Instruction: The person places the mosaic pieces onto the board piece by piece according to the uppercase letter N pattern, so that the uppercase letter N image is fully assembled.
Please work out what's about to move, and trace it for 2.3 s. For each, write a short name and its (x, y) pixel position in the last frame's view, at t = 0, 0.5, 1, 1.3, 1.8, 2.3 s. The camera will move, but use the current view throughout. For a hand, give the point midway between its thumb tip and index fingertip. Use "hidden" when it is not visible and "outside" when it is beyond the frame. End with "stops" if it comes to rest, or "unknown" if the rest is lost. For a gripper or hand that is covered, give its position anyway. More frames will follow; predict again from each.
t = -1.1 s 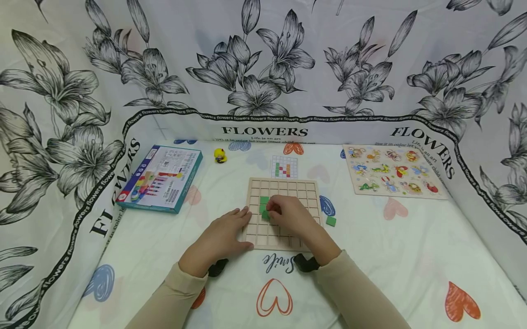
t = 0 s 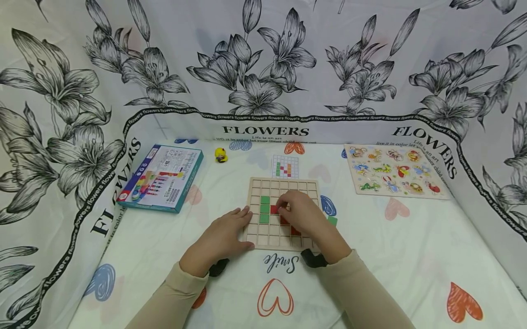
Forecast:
green square mosaic tile: (332, 221) (332, 220) (329, 219) (304, 214) (262, 227) (263, 229)
right hand: (272, 212) (329, 222) (326, 219) (300, 215) (257, 228) (258, 229)

